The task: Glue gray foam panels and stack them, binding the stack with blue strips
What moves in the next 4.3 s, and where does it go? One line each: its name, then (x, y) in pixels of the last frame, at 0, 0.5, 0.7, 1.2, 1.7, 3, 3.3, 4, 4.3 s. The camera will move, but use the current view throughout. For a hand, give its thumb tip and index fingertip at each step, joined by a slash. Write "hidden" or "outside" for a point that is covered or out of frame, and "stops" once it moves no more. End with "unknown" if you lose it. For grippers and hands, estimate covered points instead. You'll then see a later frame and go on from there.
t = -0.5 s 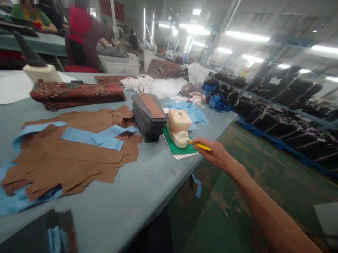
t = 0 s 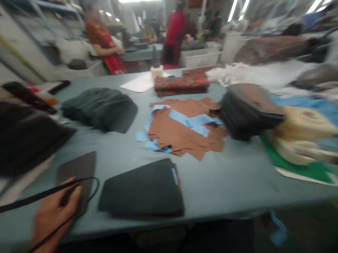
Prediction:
yellow-handled glue brush: (248, 160) (137, 156) (104, 152) (99, 143) (105, 142) (96, 157) (94, 164) (81, 182) (77, 191)

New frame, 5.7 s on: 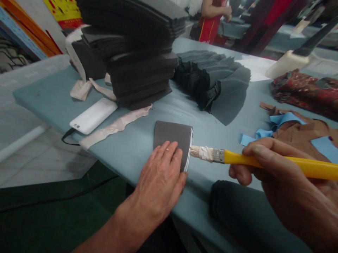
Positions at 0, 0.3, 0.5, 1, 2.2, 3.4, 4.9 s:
yellow-handled glue brush: (264, 162) (229, 144) (209, 137) (223, 125) (192, 121) (185, 120) hidden
left hand: (183, 171)/(181, 152) (201, 175)/(188, 150) (207, 171)/(192, 148) (157, 137)/(160, 128) (174, 125)/(170, 121) (171, 128)/(170, 121) (178, 132)/(171, 121)
right hand: (247, 139)/(242, 169) (208, 130)/(213, 149) (191, 126)/(196, 143) (205, 114)/(209, 127) (176, 113)/(182, 125) (172, 113)/(174, 120) unknown

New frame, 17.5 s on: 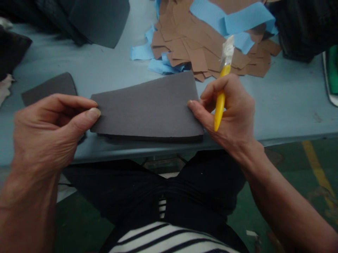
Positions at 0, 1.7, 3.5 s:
yellow-handled glue brush: (223, 83) (219, 128) (220, 123)
gray foam panel: (149, 108) (151, 116) (152, 115)
left hand: (99, 113)/(91, 101) (98, 118)/(99, 117) (96, 120)/(95, 121)
right hand: (187, 103)/(202, 104) (188, 109)/(211, 113) (192, 109)/(203, 111)

